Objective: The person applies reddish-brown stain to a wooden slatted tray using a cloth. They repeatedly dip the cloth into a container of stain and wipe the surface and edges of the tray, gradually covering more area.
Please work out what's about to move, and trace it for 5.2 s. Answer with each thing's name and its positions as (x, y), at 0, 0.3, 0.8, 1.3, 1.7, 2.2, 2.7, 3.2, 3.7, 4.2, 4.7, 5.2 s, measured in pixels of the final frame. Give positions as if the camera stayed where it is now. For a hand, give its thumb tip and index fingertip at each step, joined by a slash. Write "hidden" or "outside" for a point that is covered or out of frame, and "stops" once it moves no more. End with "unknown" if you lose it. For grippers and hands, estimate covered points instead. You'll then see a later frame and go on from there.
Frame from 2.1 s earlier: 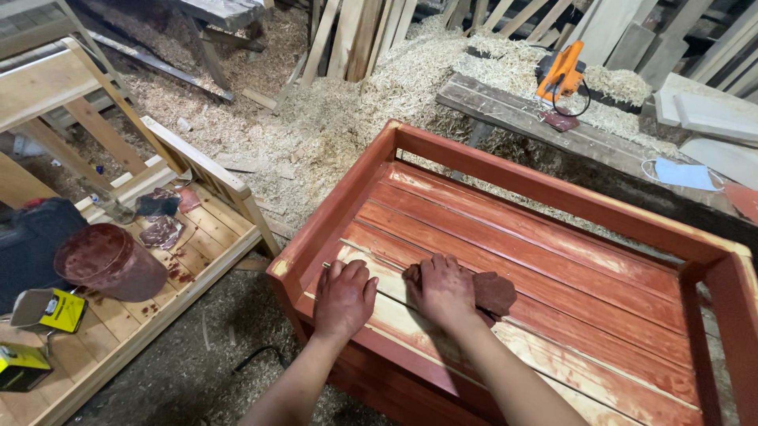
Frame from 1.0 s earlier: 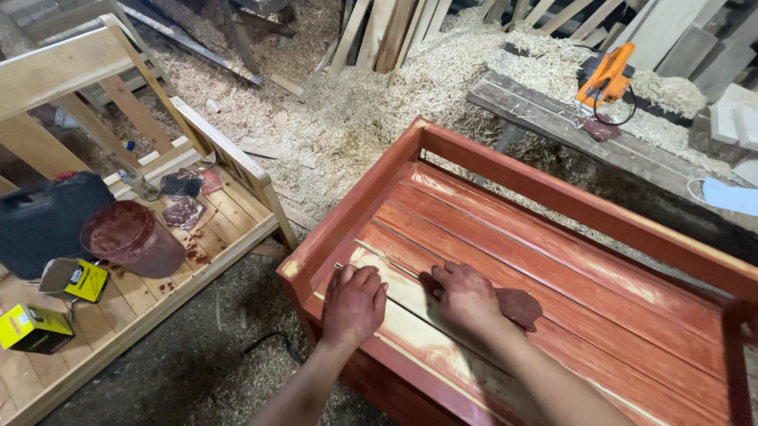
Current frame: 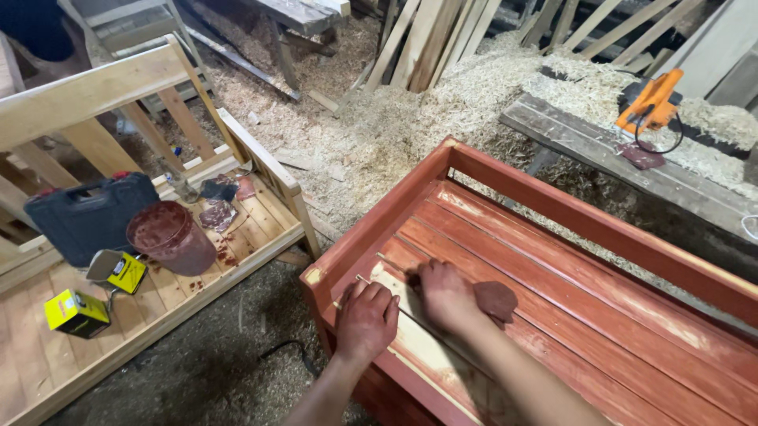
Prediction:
reddish-brown stained cloth: (488, 301) (462, 282) (453, 277) (443, 273) (458, 278) (630, 398) (499, 335) (547, 375) outside outside (515, 338) outside
left hand: (398, 297)/(388, 301) (391, 293)/(382, 298) (394, 294)/(386, 297) (390, 293)/(384, 294) (393, 295)/(386, 297) (398, 308)/(388, 310) (394, 311)/(384, 310) (390, 322)/(379, 320) (389, 330)/(380, 327) (392, 322)/(383, 321) (388, 314)/(379, 315) (388, 324)/(379, 323)
right hand: (414, 282)/(420, 274) (396, 267)/(395, 257) (387, 259)/(389, 255) (376, 251)/(377, 246) (391, 262)/(391, 259) (527, 376)/(534, 364) (415, 291)/(410, 285) (457, 337)/(455, 335) outside (521, 382)/(519, 376) (435, 320)/(438, 312) outside

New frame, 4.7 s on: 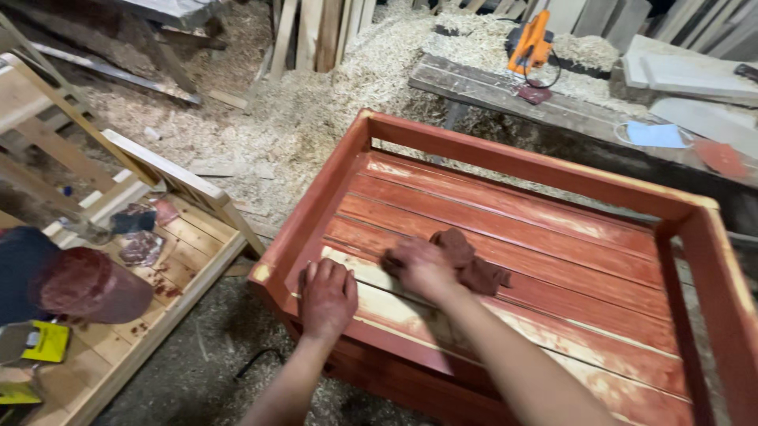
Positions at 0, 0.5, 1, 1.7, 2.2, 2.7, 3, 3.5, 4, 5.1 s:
reddish-brown stained cloth: (464, 260) (583, 324) (541, 319) (414, 269) (465, 272) (393, 263) (411, 265) (405, 267) (391, 269) (523, 322)
left hand: (351, 273)/(343, 277) (353, 281)/(345, 283) (354, 278)/(347, 281) (319, 270)/(316, 257) (323, 334)/(317, 313) (322, 329)/(314, 317) (323, 331)/(313, 318) (321, 331)/(313, 318) (324, 333)/(315, 318) (328, 340)/(320, 329)
right hand: (394, 267)/(395, 260) (552, 368)/(545, 345) (453, 323)/(442, 314) (326, 266)/(320, 257) (400, 298)/(394, 288) (302, 261)/(304, 256) (331, 277)/(329, 263) (316, 274)/(316, 263) (295, 268)/(305, 268) (419, 309)/(421, 309)

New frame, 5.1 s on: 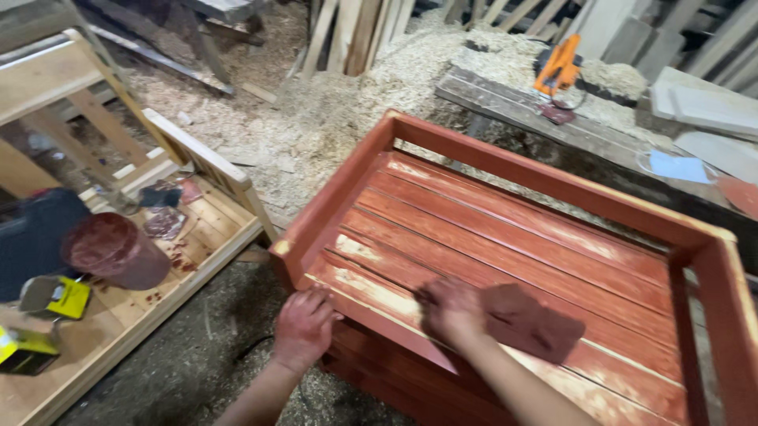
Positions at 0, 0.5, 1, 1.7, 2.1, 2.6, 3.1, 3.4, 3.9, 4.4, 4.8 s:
reddish-brown stained cloth: (521, 319) (420, 279) (541, 339) (521, 289) (570, 324) (550, 345) (551, 344) (558, 339) (506, 317) (430, 282) (439, 286)
left hand: (338, 315)/(332, 304) (337, 314)/(328, 307) (333, 330)/(324, 317) (540, 290)/(536, 247) (441, 249)/(425, 228) (359, 321)/(352, 310) (364, 333)/(361, 319) (368, 336)/(366, 319) (344, 324)/(340, 303) (324, 331)/(328, 300) (321, 335)/(327, 300)
right hand: (425, 298)/(427, 298) (330, 255)/(337, 254) (478, 340)/(473, 337) (561, 257)/(551, 239) (583, 277)/(580, 270) (472, 368)/(468, 359) (470, 357)/(469, 348) (478, 361)/(474, 354) (393, 312)/(393, 303) (315, 272)/(317, 261) (344, 289)/(342, 279)

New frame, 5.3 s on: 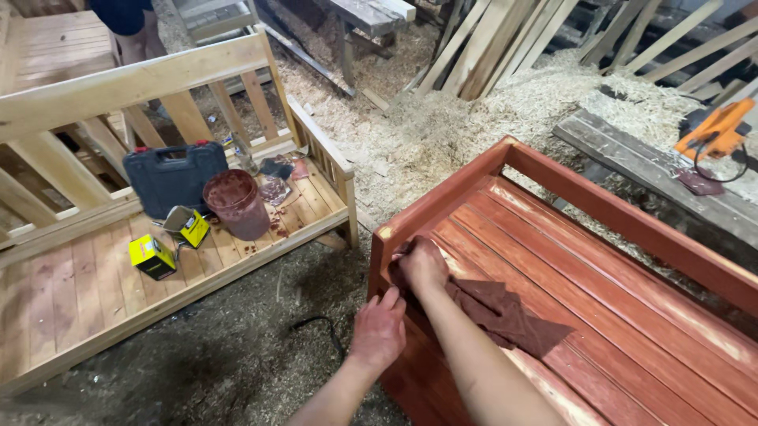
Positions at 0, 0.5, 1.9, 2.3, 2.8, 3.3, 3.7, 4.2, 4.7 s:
reddish-brown stained cloth: (497, 314) (506, 323) (498, 309) (537, 331) (634, 425) outside (626, 366) (547, 361) (558, 294)
left hand: (397, 322)/(401, 309) (408, 322)/(407, 312) (402, 324)/(404, 307) (398, 332)/(402, 302) (393, 352)/(398, 307) (580, 421)/(576, 351) (659, 342)/(670, 310) (542, 340)/(537, 324) (596, 238)/(601, 246)
right hand: (395, 256)/(407, 249) (385, 280)/(400, 263) (394, 263)/(401, 256) (445, 324)/(449, 314) outside outside (744, 333)/(745, 333) (600, 352)/(616, 343) (580, 319)/(590, 310)

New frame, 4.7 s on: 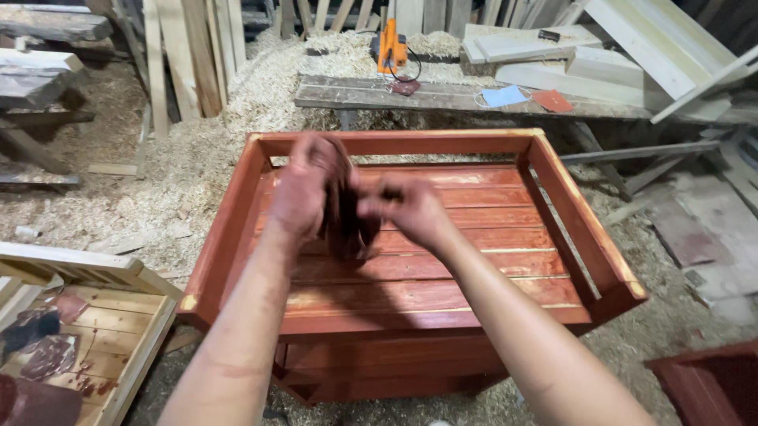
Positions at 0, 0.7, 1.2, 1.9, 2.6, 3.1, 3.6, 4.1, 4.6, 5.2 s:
reddish-brown stained cloth: (341, 207) (327, 272) (334, 277) (369, 273) (318, 277) (399, 295) (427, 282) (395, 275) (442, 282) (473, 277)
left hand: (330, 154)/(339, 158) (389, 319)/(382, 313) (394, 320)/(394, 319) (413, 325)/(420, 317) (300, 327)/(322, 310) (490, 329)/(492, 324) (495, 323)/(498, 320) (427, 330)/(438, 320) (536, 327)/(546, 324) (568, 316)/(577, 318)
right hand: (369, 213)/(371, 203) (482, 288)/(486, 287) (494, 286)/(491, 288) (497, 272)/(492, 270) (540, 300)/(536, 289) (544, 302)/(537, 290) (544, 291)/(539, 270) (632, 345)/(637, 343) (608, 349)/(632, 350) (602, 366)/(613, 371)

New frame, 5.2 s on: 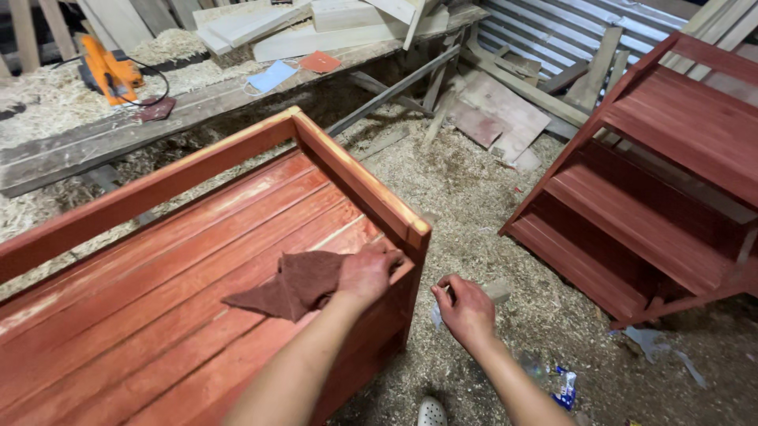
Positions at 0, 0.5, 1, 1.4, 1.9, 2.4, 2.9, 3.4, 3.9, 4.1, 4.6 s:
reddish-brown stained cloth: (296, 284) (236, 306) (287, 286) (274, 286) (90, 352) (131, 342) (173, 321) (283, 259) (256, 265) (221, 275) (277, 259)
left hand: (392, 266)/(400, 262) (292, 346)/(305, 332) (387, 258)/(394, 254) (348, 296)/(355, 289) (155, 386)/(166, 374) (240, 328)/(225, 323) (280, 292)/(277, 291) (366, 228)/(373, 219) (330, 264)/(326, 260) (297, 286)/(287, 284) (374, 232)/(363, 223)
right hand: (434, 289)/(444, 287) (398, 303)/(425, 290) (388, 285)/(412, 274) (390, 289)/(414, 276) (373, 279)/(386, 267) (357, 303)/(364, 268) (371, 299)/(370, 262) (370, 299)/(380, 266) stops

